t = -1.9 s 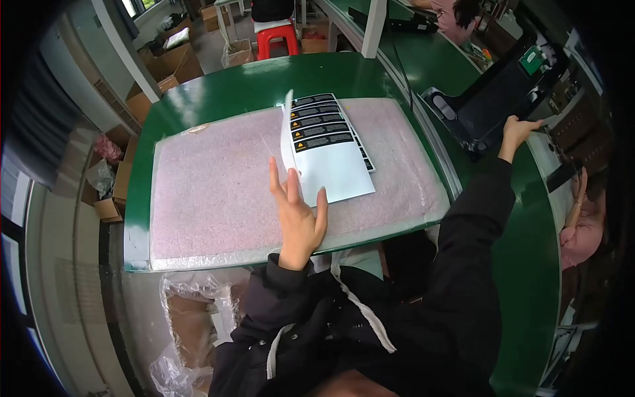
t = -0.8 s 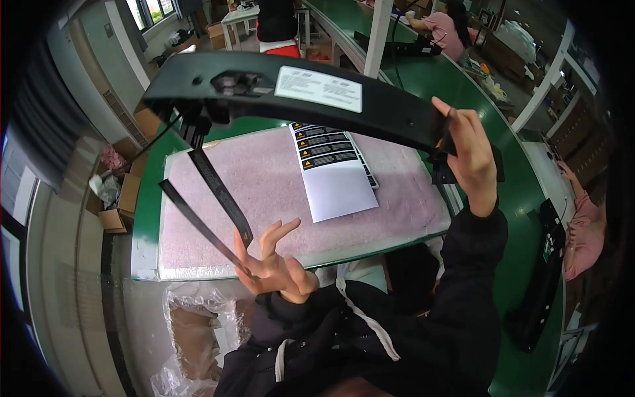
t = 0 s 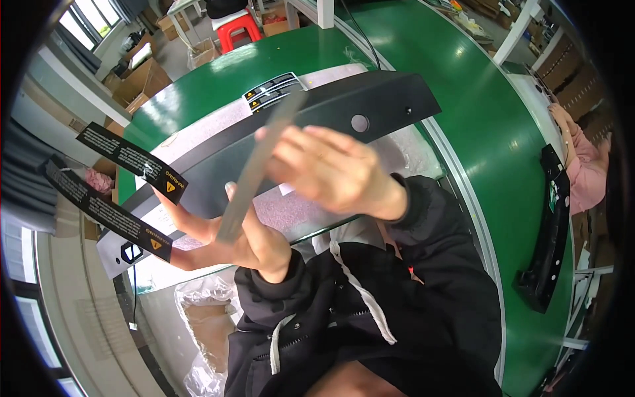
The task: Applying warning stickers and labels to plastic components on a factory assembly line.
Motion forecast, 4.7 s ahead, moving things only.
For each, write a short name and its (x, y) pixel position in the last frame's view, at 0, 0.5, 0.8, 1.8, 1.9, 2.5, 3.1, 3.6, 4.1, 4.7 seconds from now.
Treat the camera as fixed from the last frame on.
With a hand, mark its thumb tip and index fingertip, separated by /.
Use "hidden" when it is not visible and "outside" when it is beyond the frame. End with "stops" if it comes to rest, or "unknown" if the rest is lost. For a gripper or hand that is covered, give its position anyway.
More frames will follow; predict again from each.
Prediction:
black curved plastic housing: (273, 144) (273, 135) (266, 140) (238, 152) (238, 152) (247, 151) (270, 144) (279, 142) (295, 140) (292, 128)
black warning sticker: (260, 167) (474, 41) (353, 65) (320, 140) (320, 140) (328, 142) (335, 139) (331, 142) (332, 145) (337, 129)
black warning sticker: (134, 161) (155, 119) (175, 113) (189, 113) (189, 111) (195, 109) (198, 108) (189, 113) (181, 113) (172, 113)
black warning sticker: (107, 211) (120, 165) (132, 157) (143, 155) (145, 149) (143, 151) (139, 154) (128, 152) (121, 153) (114, 155)
left hand: (234, 188)/(157, 196) (250, 172)/(159, 192) (281, 180)/(153, 199) (275, 174)/(158, 196) (277, 168)/(159, 191) (275, 166)/(159, 201) (275, 170)/(161, 209) (269, 173)/(157, 210) unknown
right hand: (291, 176)/(273, 157) (495, 75)/(495, 50) (377, 60)/(375, 53) (322, 130)/(336, 117) (321, 131)/(335, 118) (344, 132)/(337, 114) (355, 130)/(341, 82) (343, 131)/(342, 77) (345, 132)/(349, 77) (282, 232)/(258, 186)

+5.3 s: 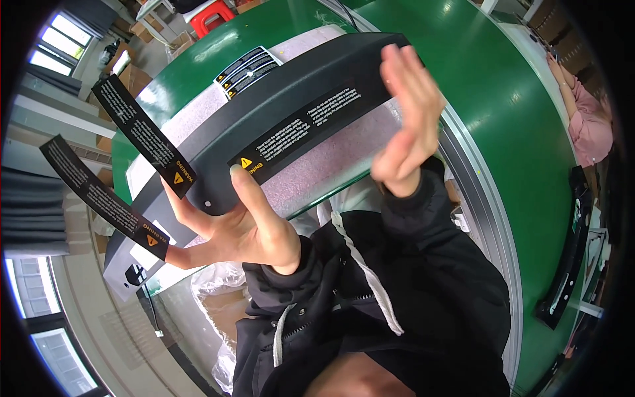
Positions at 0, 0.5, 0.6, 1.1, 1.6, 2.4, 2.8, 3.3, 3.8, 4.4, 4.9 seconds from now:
black curved plastic housing: (253, 129) (225, 139) (231, 151) (279, 221) (521, 139) (524, 131) (562, 92) (562, 92) (562, 92) hidden hidden
black curved plastic housing: hidden hidden hidden outside outside outside outside outside outside (392, 4) outside
black warning sticker: (303, 124) (302, 123) (299, 126) (413, 235) (536, 201) hidden hidden hidden hidden hidden hidden
black warning sticker: (144, 134) (139, 144) (138, 156) (148, 171) (223, 143) (317, 120) (319, 162) (327, 160) (347, 72) outside (454, 2)
black warning sticker: (101, 198) (109, 218) (107, 216) (108, 292) (442, 62) (232, 92) (271, 95) (297, 97) (154, 151) (217, 125) (208, 127)
left hand: (232, 172)/(143, 231) (231, 169)/(149, 238) (228, 173)/(150, 241) (303, 244)/(171, 295) (447, 211)/(423, 147) (243, 170)/(239, 122) (258, 208)/(257, 147) (271, 195)/(275, 143) (228, 182)/(170, 185) (263, 171)/(223, 157) (257, 168)/(216, 159)
right hand: (412, 131)/(379, 65) (414, 88)/(389, 46) (436, 54)/(403, 28) (492, 132)/(442, 129) (569, 187)/(557, 176) (553, 152)/(555, 156) (355, 159)/(349, 148) (352, 151)/(352, 143) (379, 73)/(377, 61) outside (432, 18)/(451, 14)

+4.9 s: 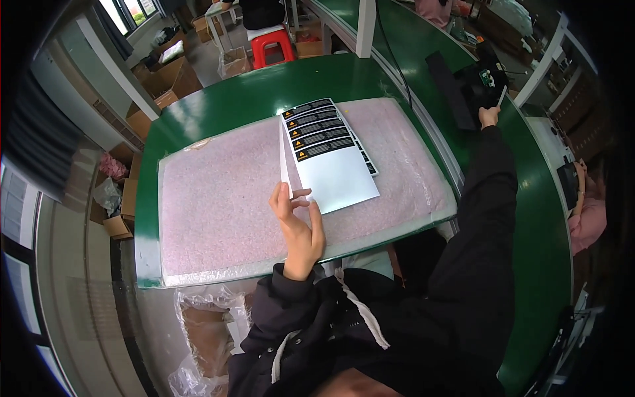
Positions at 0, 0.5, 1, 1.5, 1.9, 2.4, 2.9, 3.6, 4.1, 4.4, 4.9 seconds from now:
black curved plastic housing: (468, 84) (494, 138) (354, 122) (288, 147) (332, 155) (339, 172) (321, 182) (334, 185) (343, 188) (346, 185) (356, 183)
black warning sticker: (502, 96) (495, 103) (470, 123) (380, 156) (271, 190) (512, 141) (403, 166) (404, 191) (399, 197) (406, 191) (400, 194)
black warning sticker: (283, 151) (260, 159) (207, 213) (238, 119) (256, 114) (262, 128) (257, 126) (276, 124) (283, 135) stops
left hand: (311, 205)/(284, 183) (305, 216)/(265, 199) (281, 260)/(219, 264) (327, 195)/(263, 164) (320, 184)/(273, 151) (325, 186)/(271, 148) (345, 217)/(267, 159) (348, 214)/(268, 163) (349, 202)/(268, 163) (349, 202)/(271, 164) (330, 200)/(271, 162)
right hand: (481, 108)/(497, 107) (523, 197)/(546, 168) (487, 151)/(483, 112) (417, 134)/(384, 144) (329, 210)/(312, 194) (506, 190)/(520, 161) (424, 164)/(430, 164) (416, 178)/(428, 174) (428, 192)/(427, 178) (446, 182)/(446, 156) (425, 183)/(445, 144)

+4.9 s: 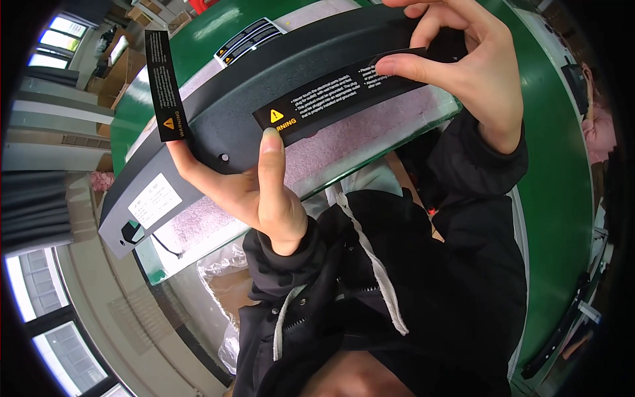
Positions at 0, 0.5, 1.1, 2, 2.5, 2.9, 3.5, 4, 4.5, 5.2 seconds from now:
black curved plastic housing: (258, 99) (283, 94) (325, 67) (366, 50) (351, 142) (445, 109) (491, 61) (507, 67) (499, 84) (499, 84)
black warning sticker: (342, 91) (342, 93) (344, 87) (342, 89) (440, 194) (482, 266) hidden hidden hidden hidden
black warning sticker: (165, 84) (160, 88) (151, 97) (137, 102) (156, 103) (476, 37) (260, 62) (285, 74) (299, 100) (227, 55)
white sheet of warning stickers: (252, 43) (252, 43) (252, 43) (252, 43) (252, 43) (252, 43) (252, 43) (252, 43) (252, 43) (262, 98)
left hand: (253, 134)/(166, 123) (270, 134)/(169, 120) (251, 146)/(164, 132) (248, 126)/(158, 147) (353, 194)/(179, 171) (463, 227)/(438, 120) (313, 118)/(267, 86) (329, 124)/(291, 90) (287, 148)/(279, 116) (234, 100)/(227, 102)
right hand: (378, 66)/(393, 6) (378, 55)/outside (300, 152)/(280, 138) (398, 81)/(390, 51) (549, 112)/(513, 77) (544, 199)/(506, 189) (518, 88)/(518, 113) (521, 75)/(523, 91) (342, 75)/(333, 61) (258, 61)/(241, 57)

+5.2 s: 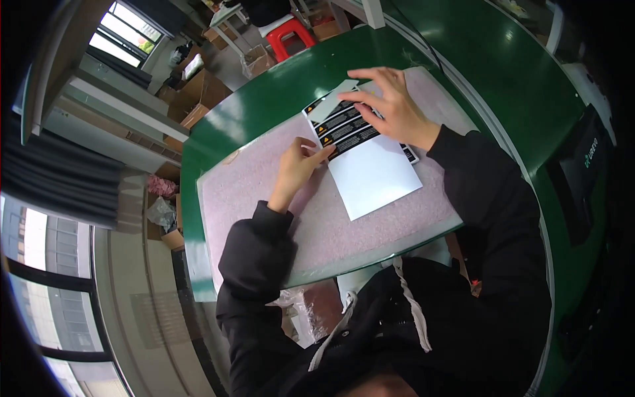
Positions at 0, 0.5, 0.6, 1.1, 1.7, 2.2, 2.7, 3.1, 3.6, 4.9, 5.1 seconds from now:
black warning sticker: (332, 101) (331, 120) (328, 120) (329, 111) (317, 125) (325, 114) (324, 137) (325, 138) (333, 110) (342, 176) (346, 180)
white sheet of warning stickers: (359, 154) (364, 152) (363, 151) (340, 134) (344, 136) (339, 149) (341, 155) (344, 154) (339, 153) (356, 145) (356, 145)
black warning sticker: (353, 142) (355, 141) (353, 140) hidden hidden hidden hidden hidden hidden (336, 89) (325, 97)
left hand: (328, 149)/(317, 148) (329, 152)/(320, 146) (330, 152)/(320, 145) (311, 142)/(315, 136) (346, 161)/(351, 159) (350, 165)/(351, 161) (351, 170)/(350, 166) (354, 171)/(351, 166) (354, 171)/(354, 164) (309, 154)/(342, 150) (306, 146)/(344, 133)
right hand: (363, 115)/(347, 107) (360, 127)/(339, 116) (359, 128)/(338, 116) (361, 128)/(341, 107) (346, 158)/(330, 117) (351, 160)/(334, 119) (353, 167)/(331, 130) (356, 164)/(333, 131) (352, 167)/(337, 118) (361, 167)/(338, 183) (357, 165)/(339, 186)

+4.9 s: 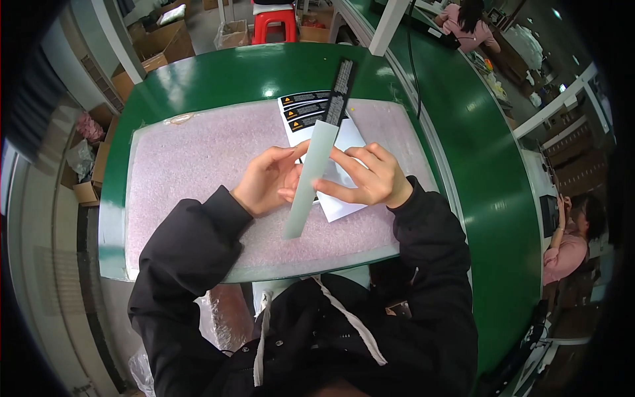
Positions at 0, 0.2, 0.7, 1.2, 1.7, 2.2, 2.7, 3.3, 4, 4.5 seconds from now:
black warning sticker: (311, 179) (315, 184) (300, 202) (297, 178) (295, 176) (295, 174) (298, 174) stops
black warning sticker: (338, 94) (323, 97) (324, 106) (319, 105) (318, 113) stops
black warning sticker: hidden hidden (325, 127) (331, 136) (335, 148) (334, 147) (335, 146) (334, 146) stops
left hand: (281, 146)/(316, 153) (282, 136)/(323, 137) (282, 138)/(299, 128) (288, 140)/(299, 130) (291, 148)/(297, 134) (292, 154)/(297, 134) stops
right hand: (329, 176)/(309, 185) (328, 173)/(311, 189) (317, 192)/(300, 201) (329, 179)/(311, 170) (327, 179)/(307, 168) (327, 179)/(305, 167) (327, 179)/(308, 166) (326, 179)/(310, 168) stops

